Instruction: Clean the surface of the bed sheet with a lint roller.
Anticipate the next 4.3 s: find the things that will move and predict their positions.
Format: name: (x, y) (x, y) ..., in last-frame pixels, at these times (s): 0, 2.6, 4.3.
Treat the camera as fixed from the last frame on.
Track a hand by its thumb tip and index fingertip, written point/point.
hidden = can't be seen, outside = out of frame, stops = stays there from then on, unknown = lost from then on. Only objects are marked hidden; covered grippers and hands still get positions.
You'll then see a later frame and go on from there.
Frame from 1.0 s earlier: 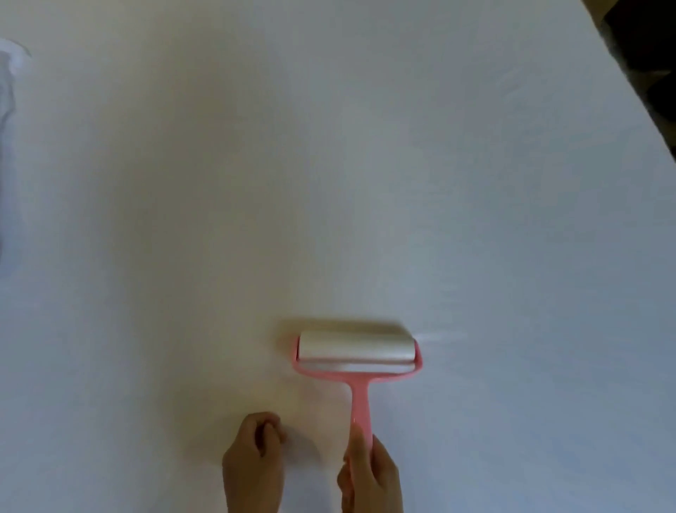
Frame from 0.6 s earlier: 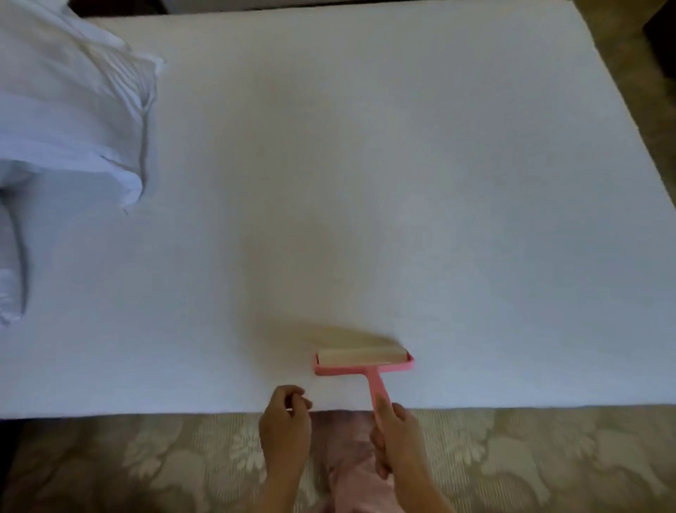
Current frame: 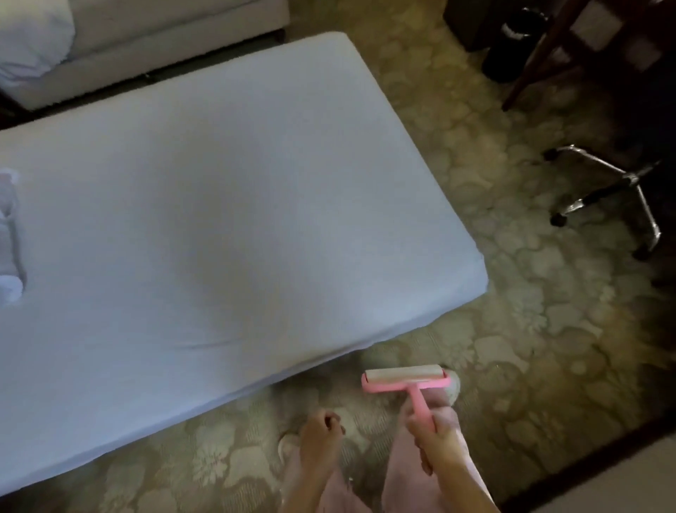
pink lint roller: (407, 381) outside outside
left hand: (330, 420)/(340, 420) outside outside
right hand: (408, 414)/(412, 430) outside outside

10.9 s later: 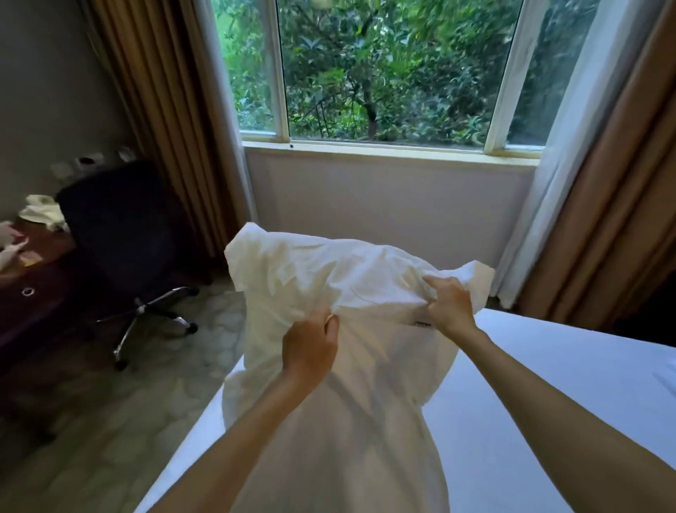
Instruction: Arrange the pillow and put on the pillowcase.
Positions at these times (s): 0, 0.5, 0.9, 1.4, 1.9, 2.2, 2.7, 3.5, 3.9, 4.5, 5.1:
white pillow with small label: (349, 376) (271, 318) (491, 358) (491, 358) (491, 358) (491, 358) (491, 358) (491, 358) hidden hidden hidden
plain white pillow: outside outside outside outside outside outside outside outside (394, 376) (288, 369) (288, 369)
left hand: (328, 311)/(327, 320) (284, 265)/(282, 273) (339, 394)/(340, 401) (620, 440)/(615, 444) outside outside outside outside (382, 256)/(377, 235) (355, 409)/(357, 399) outside
right hand: (434, 302)/(419, 281) (360, 285)/(367, 259) (452, 381)/(457, 359) outside outside outside outside outside (508, 341)/(516, 361) (471, 444)/(472, 450) outside

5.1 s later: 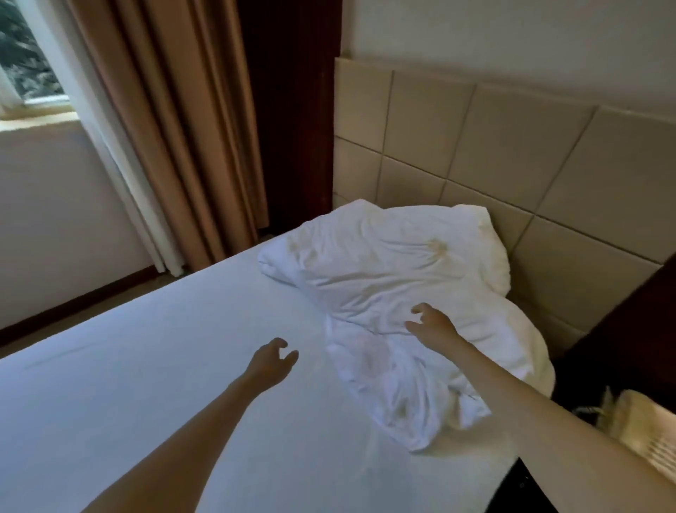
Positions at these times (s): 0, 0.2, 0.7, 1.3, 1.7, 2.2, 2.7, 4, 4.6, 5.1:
crumpled white duvet: (407, 307) (407, 307) (407, 307) (405, 310) (408, 318) (408, 319) (257, 452) (175, 480) stops
left hand: (297, 351)/(286, 346) (375, 305)/(355, 301) (403, 283)/(365, 286) (396, 294)/(354, 289) (392, 304)/(365, 311) (375, 311)/(350, 299) (44, 455)/(23, 411) outside outside outside
right hand: (403, 322)/(412, 311) (460, 276)/(470, 267) (461, 256)/(480, 233) (445, 283)/(462, 252) (454, 285)/(466, 263) (467, 299)/(461, 287) (286, 407)/(259, 353) outside outside outside

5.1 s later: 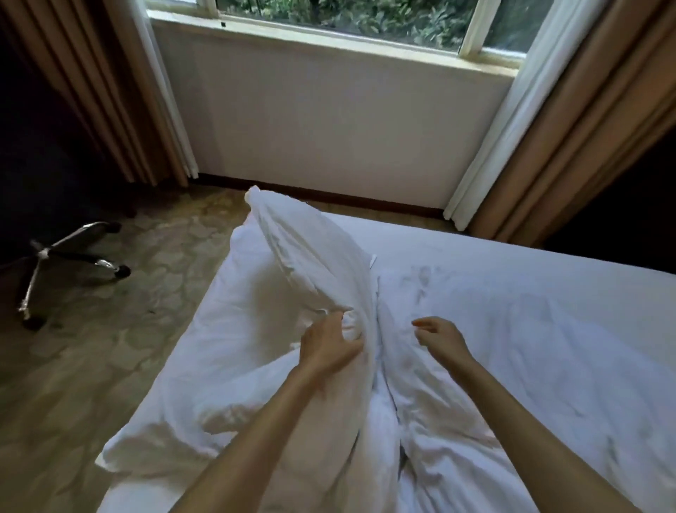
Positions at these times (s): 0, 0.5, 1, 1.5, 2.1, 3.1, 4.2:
plain white pillow: (322, 349) (489, 409) (466, 403) (577, 431) outside outside outside
left hand: (361, 337)/(349, 315) outside/(579, 509) (403, 426)/(424, 423) (421, 377)/(408, 393) outside outside (261, 374)/(253, 366)
right hand: (417, 334)/(410, 325) (619, 388)/(606, 386) (480, 373)/(494, 374) (649, 353)/(650, 343) outside outside (351, 348)/(348, 338)

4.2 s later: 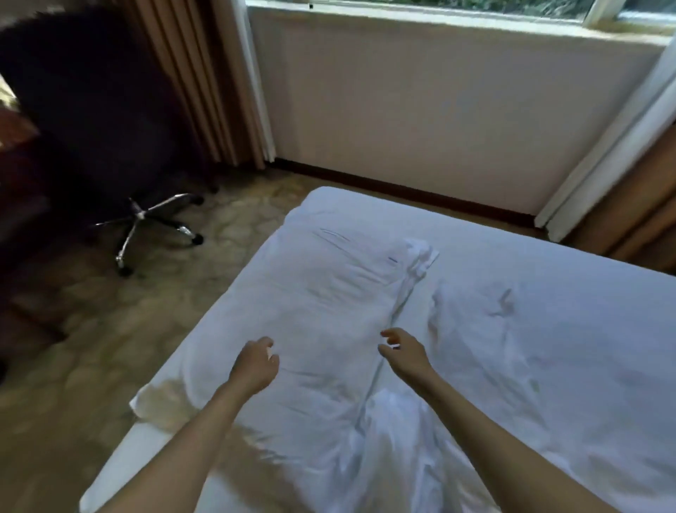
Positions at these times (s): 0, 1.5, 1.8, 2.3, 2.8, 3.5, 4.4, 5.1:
white pillow with small label: (296, 344) (474, 452) (462, 448) (479, 462) outside outside outside outside
left hand: (274, 353)/(270, 343) outside (366, 424)/(374, 430) (351, 436)/(351, 443) (658, 488)/(590, 466) unknown
right hand: (380, 346)/(380, 335) (571, 512)/(622, 463) (547, 444)/(605, 416) (580, 405)/(578, 404) outside unknown

